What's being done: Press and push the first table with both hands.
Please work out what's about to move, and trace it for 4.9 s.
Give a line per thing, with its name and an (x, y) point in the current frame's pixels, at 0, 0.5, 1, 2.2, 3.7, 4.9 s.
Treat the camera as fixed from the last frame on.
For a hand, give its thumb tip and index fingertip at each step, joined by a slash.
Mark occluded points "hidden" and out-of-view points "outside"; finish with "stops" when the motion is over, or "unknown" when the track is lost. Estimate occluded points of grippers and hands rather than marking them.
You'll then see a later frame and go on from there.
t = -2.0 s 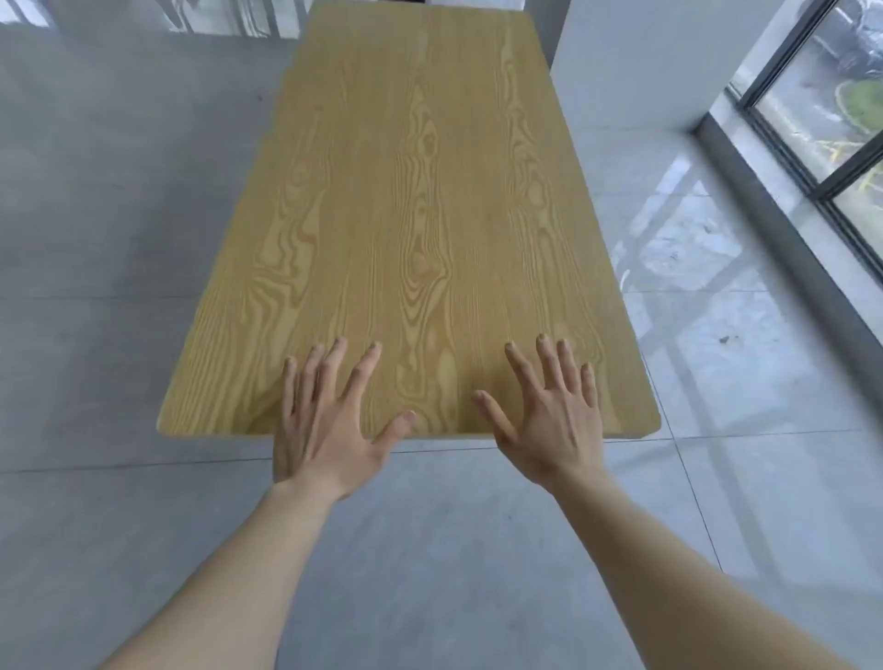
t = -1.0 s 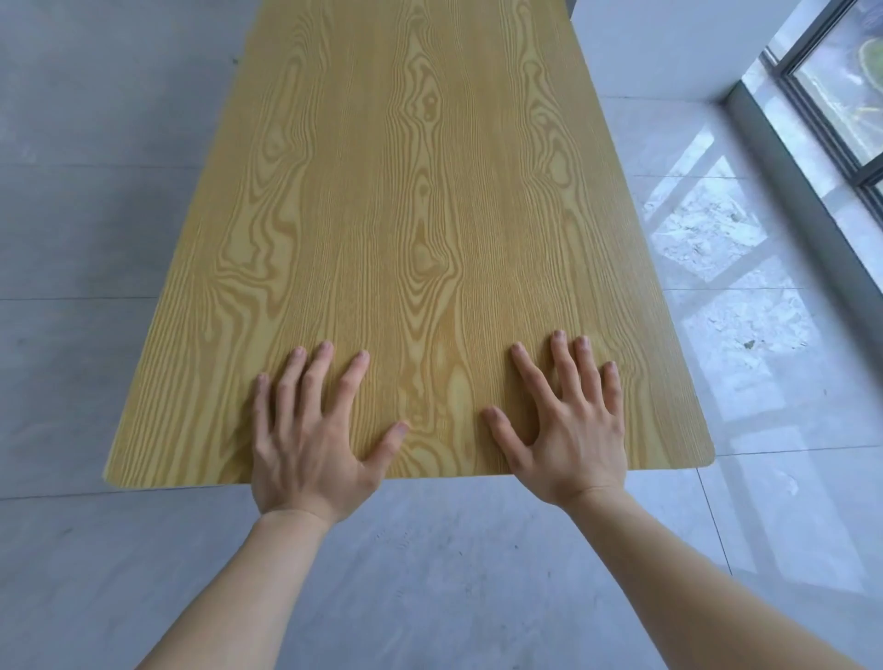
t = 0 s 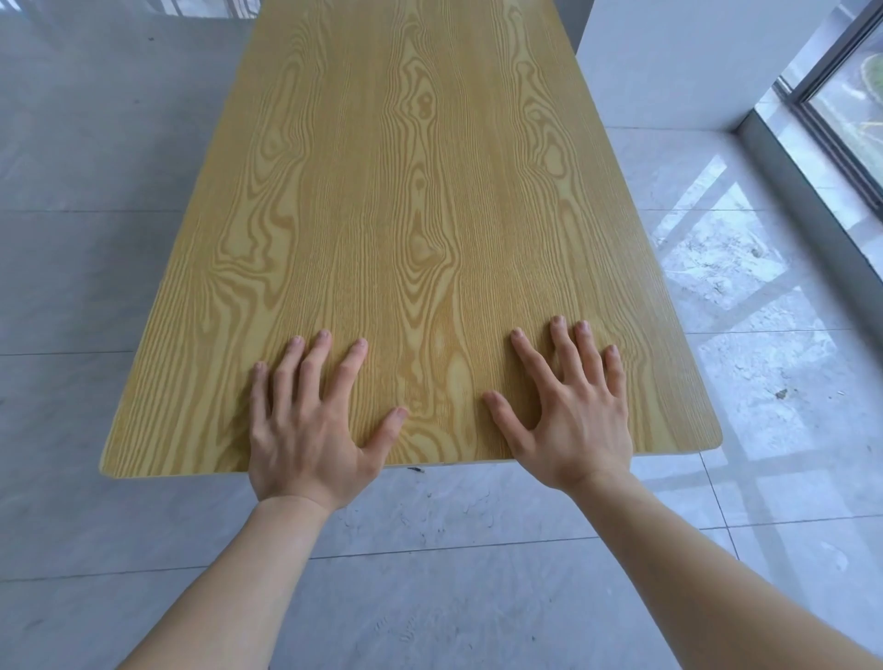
light wood-grain table: (417, 152) (417, 151) (426, 99) stops
left hand: (397, 404)/(354, 344) (397, 403)/(353, 344) (395, 410)/(355, 331) outside outside outside
right hand: (493, 389)/(521, 331) (494, 390)/(522, 332) (444, 404)/(495, 328) outside outside outside

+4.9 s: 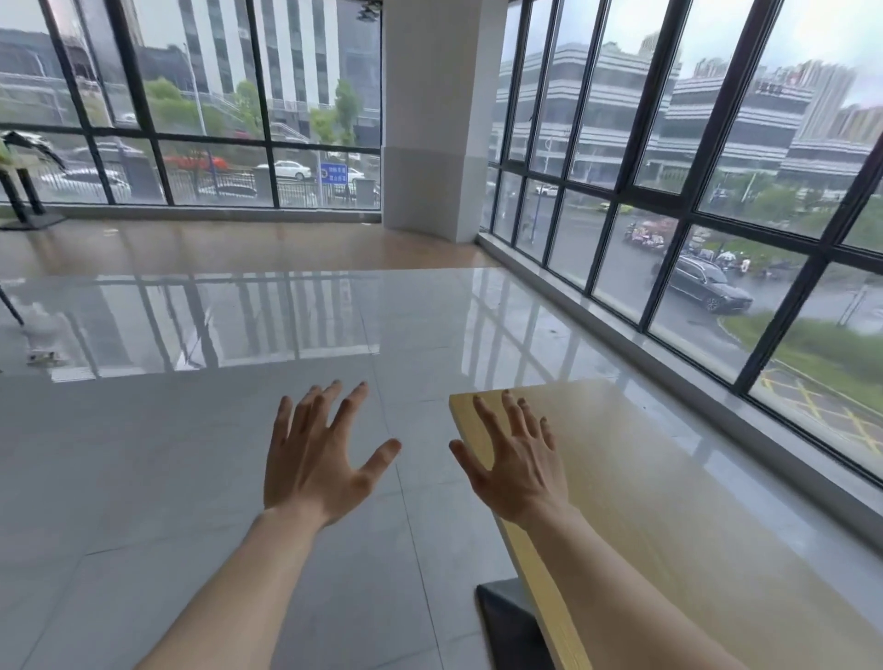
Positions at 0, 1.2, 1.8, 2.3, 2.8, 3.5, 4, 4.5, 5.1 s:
light wood-grain table: (662, 532) (662, 532) (662, 532) (662, 532) (662, 532) (636, 542) (641, 553) (643, 557) (648, 565)
left hand: (393, 441)/(364, 383) (494, 239)/(498, 230) (583, 285)/(611, 290) (577, 311)/(610, 319) (547, 347)/(573, 359) (543, 392)/(565, 407) stops
right hand: (456, 437)/(481, 389) (517, 252)/(539, 251) (584, 299)/(611, 318) (571, 334)/(586, 348) (529, 357)/(528, 376) (519, 398)/(514, 416) stops

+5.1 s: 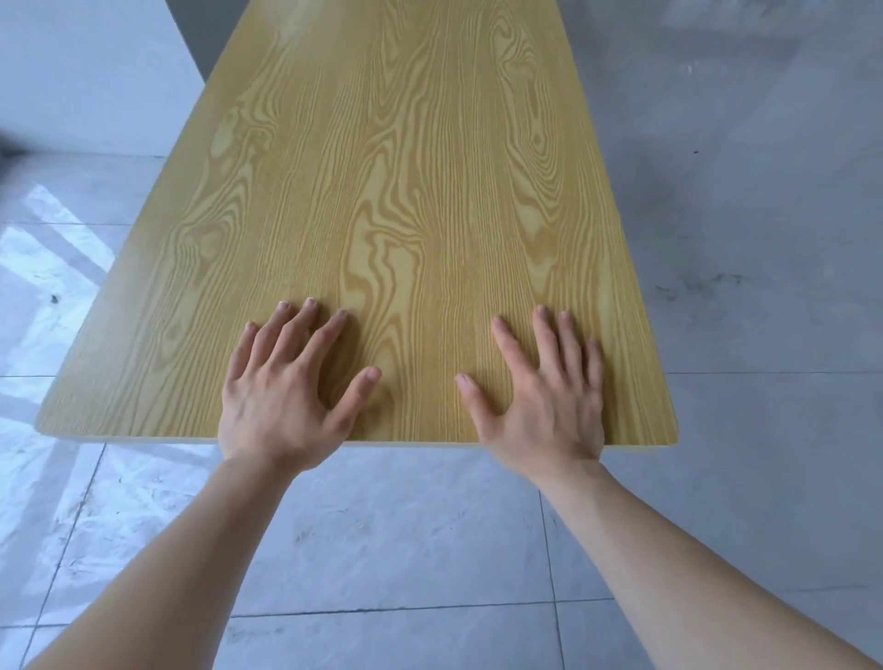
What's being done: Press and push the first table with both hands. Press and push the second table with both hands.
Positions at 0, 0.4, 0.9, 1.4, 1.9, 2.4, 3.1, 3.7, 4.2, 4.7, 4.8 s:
light wood-grain table: (393, 138) (393, 97) (396, 50) (397, 44) (397, 68) (383, 51) stops
left hand: (370, 364)/(340, 313) (387, 290)/(357, 251) (393, 205)/(365, 184) (393, 178)/(365, 159) (392, 184)/(366, 162) (445, 132)/(409, 114) outside outside outside outside outside
right hand: (466, 373)/(503, 317) (470, 297)/(503, 256) (464, 219)/(493, 188) (461, 187)/(488, 162) (462, 194)/(489, 165) (507, 140)/(522, 118) outside outside outside outside outside

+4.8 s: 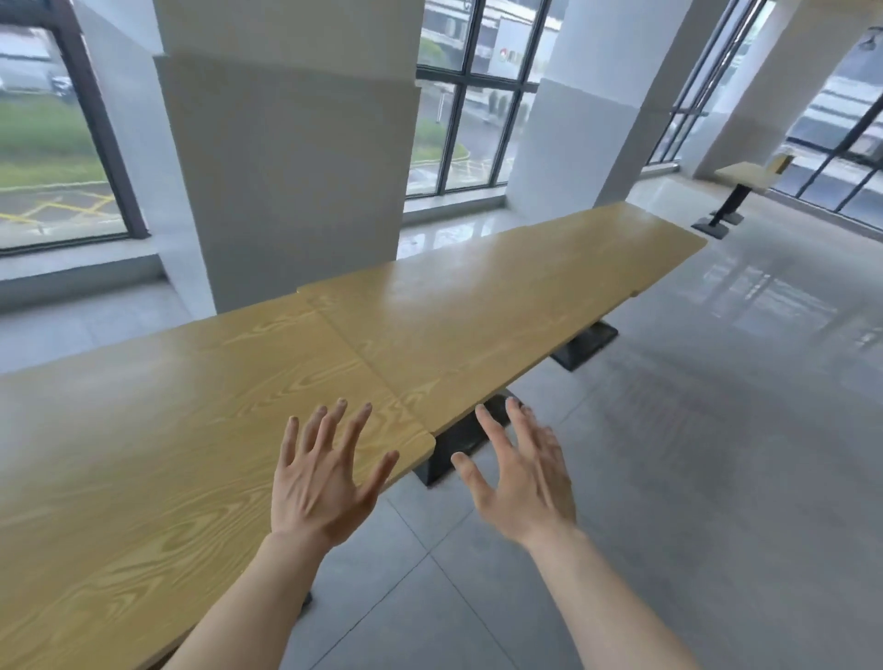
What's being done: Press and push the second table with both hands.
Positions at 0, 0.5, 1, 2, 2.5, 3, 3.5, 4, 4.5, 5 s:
light wood-grain table: (117, 477) (117, 477) (117, 477) (118, 468) (80, 500) (37, 520) (37, 520) (37, 520) (153, 472) (165, 445)
left hand: (391, 450)/(366, 401) (351, 443)/(314, 419) (323, 492)/(283, 479) (309, 489)/(271, 475) (313, 483)/(274, 473) (256, 375)/(221, 368) (201, 300)/(171, 294) (201, 303)/(177, 304) (205, 304)/(188, 324) (207, 296)/(188, 314)
right hand: (459, 449)/(481, 399) (398, 420)/(401, 383) (362, 465)/(359, 429) (348, 459)/(348, 425) (349, 456)/(347, 424) (301, 361)/(304, 335) (238, 296)/(246, 278) (217, 304)/(224, 295) (217, 302)/(247, 312) (222, 301)/(256, 309)

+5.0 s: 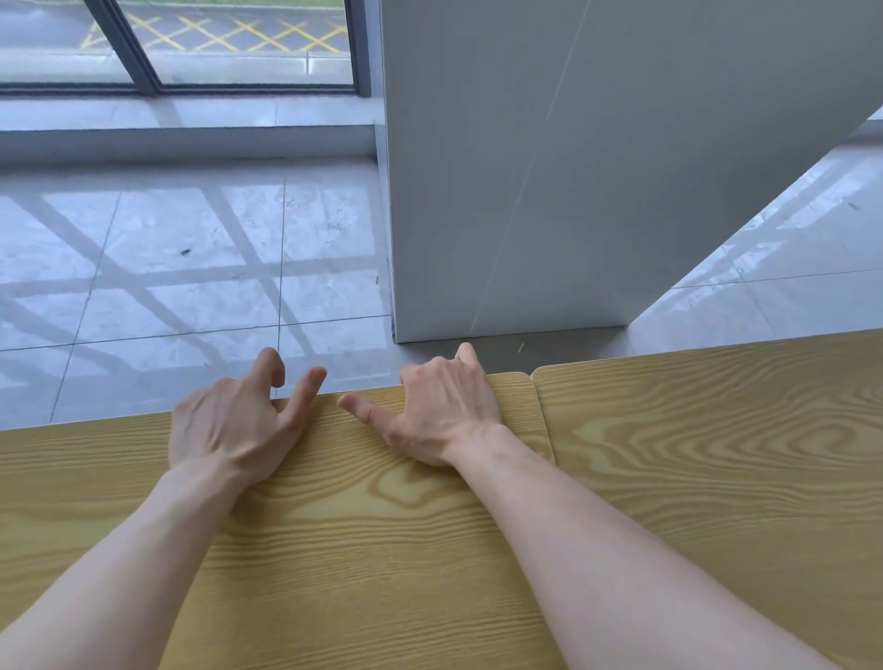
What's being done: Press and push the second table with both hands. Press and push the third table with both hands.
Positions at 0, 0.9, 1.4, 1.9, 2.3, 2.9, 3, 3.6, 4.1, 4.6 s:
light wood-grain table: (179, 622) outside outside outside outside hidden hidden hidden hidden hidden
left hand: (314, 370)/(274, 386) (304, 442)/(273, 379) outside/(178, 474) unknown
right hand: (342, 395)/(419, 412) (388, 401)/(408, 340) (468, 663)/(538, 433) unknown

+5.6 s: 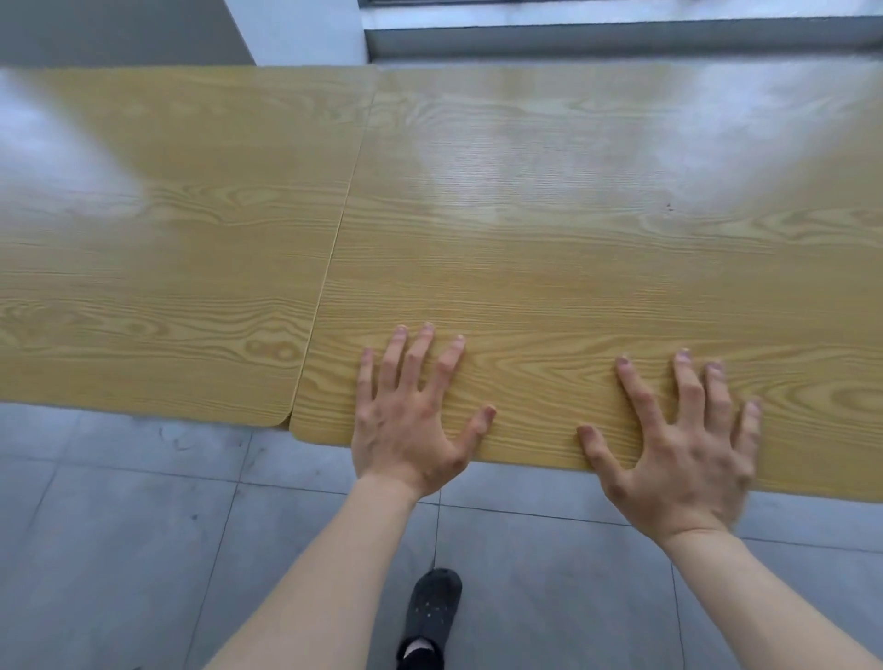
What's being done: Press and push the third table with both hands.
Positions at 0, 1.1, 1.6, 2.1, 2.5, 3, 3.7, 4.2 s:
light wood-grain table: (690, 249) (701, 242) (757, 236) (757, 236) (757, 236) (628, 283) (623, 287) (621, 283)
left hand: (488, 403)/(457, 338) (491, 386)/(459, 324) (486, 131)/(457, 96) outside (495, 10)/outside (490, 47)/(474, 55) (483, 46)/(460, 58) (481, 45)/(461, 60)
right hand: (590, 424)/(629, 363) (593, 401)/(626, 350) (593, 136)/(627, 108) outside (530, 11)/(562, 11) (518, 41)/(547, 94) (507, 49)/(543, 95) (508, 46)/(541, 94)

